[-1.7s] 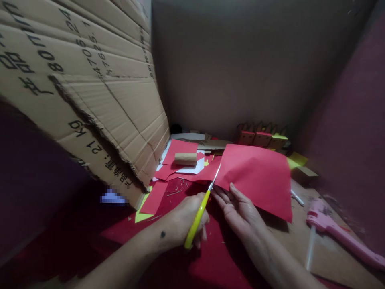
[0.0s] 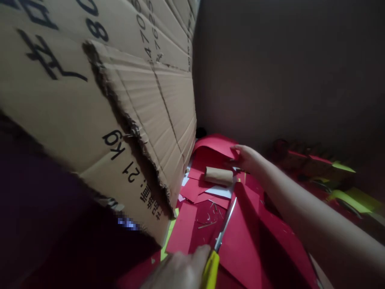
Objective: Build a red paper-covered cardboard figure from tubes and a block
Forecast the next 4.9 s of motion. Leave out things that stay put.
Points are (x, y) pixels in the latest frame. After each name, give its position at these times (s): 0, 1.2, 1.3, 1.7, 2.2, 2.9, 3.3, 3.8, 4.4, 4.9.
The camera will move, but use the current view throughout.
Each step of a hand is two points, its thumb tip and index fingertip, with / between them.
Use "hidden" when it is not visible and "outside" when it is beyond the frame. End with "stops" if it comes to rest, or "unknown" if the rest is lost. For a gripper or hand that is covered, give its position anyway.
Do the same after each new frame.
scissors with red and yellow handles: (215, 250) (196, 221) stops
large red paper sheet: (217, 147) (222, 154) stops
red paper strip: (242, 229) (240, 259) (239, 257) (238, 251) (298, 231) (284, 222) (291, 235) (284, 233) (304, 231) (292, 225)
brown cardboard tube: (219, 176) (219, 176) (219, 176) (219, 176) (219, 176) (219, 176) (219, 176) (222, 174) (303, 243) (306, 249)
left hand: (205, 280)/(212, 264) (255, 231)/(243, 203) unknown
right hand: (230, 141)/(227, 144) (316, 230)/(311, 215) (337, 243)/(326, 222) (344, 239)/(333, 227) (330, 284)/(298, 252) (322, 273)/(283, 222) outside/(321, 274) outside/(287, 247) outside/(315, 251) (316, 243)/(296, 236)

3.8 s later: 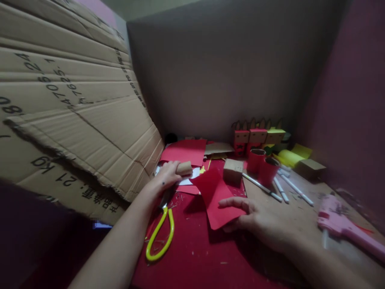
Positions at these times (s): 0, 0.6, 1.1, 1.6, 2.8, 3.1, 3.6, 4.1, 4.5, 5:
red paper strip: (217, 197) (217, 189) (218, 189) (218, 186) (225, 197) (224, 200) (218, 200) (217, 233) stops
brown cardboard tube: (182, 169) (221, 198) (225, 202) (224, 200) (227, 184) (230, 182) (238, 194) (237, 199) (236, 203) (234, 209)
left hand: (182, 177)/(183, 166) (225, 214)/(225, 196) (230, 234)/(230, 191) (219, 218)/(232, 193) (219, 202)/(216, 177) (212, 199)/(215, 172) (212, 199)/(208, 195) (224, 199)/(231, 192) (228, 204)/(234, 210) unknown
right hand: (231, 230)/(220, 207) (245, 226)/(223, 200) (234, 196)/(224, 196) (236, 189)/(224, 198) (235, 194)/(233, 192) (243, 192)/(247, 190) (250, 187)/(251, 184) (268, 174)/(240, 173) (257, 179)/(228, 182) (246, 190)/(237, 184)

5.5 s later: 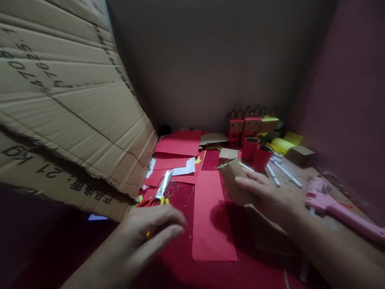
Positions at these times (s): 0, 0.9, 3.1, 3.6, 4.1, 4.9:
brown cardboard tube: (232, 185) (238, 171) (220, 168) (216, 161) (221, 166) (223, 168)
pink hot glue gun: (334, 207) (334, 207) hidden hidden hidden (253, 186)
left hand: (180, 229)/(184, 235) (233, 188)/(228, 192) (216, 175)/(223, 176) (212, 167)/(217, 164) (218, 173)/(223, 170) (222, 176)/(227, 177)

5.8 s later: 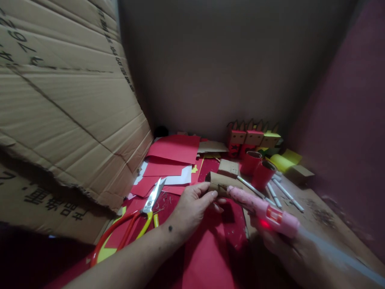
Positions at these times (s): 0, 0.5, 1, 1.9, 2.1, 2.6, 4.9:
brown cardboard tube: (226, 185) (226, 185) (227, 186) (222, 180) (220, 179) (222, 180) (212, 174)
pink hot glue gun: (266, 213) (266, 212) (263, 214) (271, 210) (273, 208) (269, 211) (277, 204)
left hand: (221, 193)/(229, 192) (221, 194)/(229, 192) (224, 195)/(232, 196) (219, 188)/(227, 183) (218, 188)/(224, 183) (221, 191)/(227, 184) (210, 179)/(213, 173)
right hand: (254, 223)/(241, 192) (254, 223)/(241, 191) (252, 224)/(237, 194) (256, 219)/(244, 187) (261, 216)/(247, 185) (255, 220)/(243, 188) (267, 211)/(252, 188)

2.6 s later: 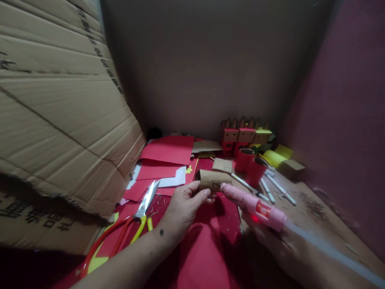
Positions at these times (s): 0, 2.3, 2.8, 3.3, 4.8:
red paper strip: (202, 244) (202, 244) (202, 244) (202, 244) (215, 200)
brown cardboard tube: (215, 180) (204, 174) (201, 169) (199, 169) (220, 179)
pink hot glue gun: (256, 208) (265, 200) (313, 209) (333, 225) (333, 225)
left hand: (214, 190)/(219, 183) (202, 179)/(205, 173) (200, 177)/(203, 170) (199, 176)/(203, 168) (218, 196)/(224, 179)
right hand: (246, 217)/(234, 186) (259, 208)/(244, 185) (311, 212)/(308, 188) unknown

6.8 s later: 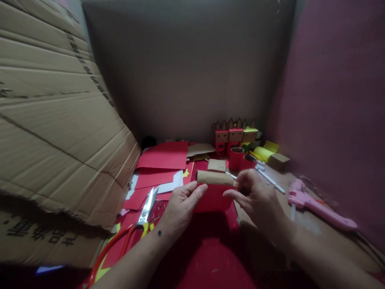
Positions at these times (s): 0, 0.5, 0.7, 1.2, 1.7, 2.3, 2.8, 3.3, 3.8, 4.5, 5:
red paper strip: (214, 198) (214, 199) (213, 199) (214, 199) (215, 197) (217, 198) (218, 199) (216, 201) (213, 206) (215, 198) (207, 191)
brown cardboard tube: (215, 178) (215, 178) (215, 178) (216, 179) (217, 178) (219, 180) (219, 180) (216, 181) (214, 187) (217, 178) (207, 168)
left hand: (208, 186)/(215, 190) (209, 186)/(217, 187) (209, 187)/(218, 187) (209, 187)/(217, 186) (209, 186)/(218, 187) (209, 187)/(218, 185) (211, 189)/(219, 185) (212, 189)/(217, 179) (218, 196)/(218, 190) (202, 183)/(213, 187) (195, 176)/(205, 177)
right hand: (227, 190)/(239, 187) (226, 188)/(238, 183) (226, 188)/(236, 183) (225, 189)/(231, 195) (226, 188)/(233, 196) (230, 186)/(236, 197) (227, 191)/(221, 182) (229, 189)/(221, 192) (222, 199)/(213, 183) (234, 188)/(228, 183) (245, 174)/(238, 183)

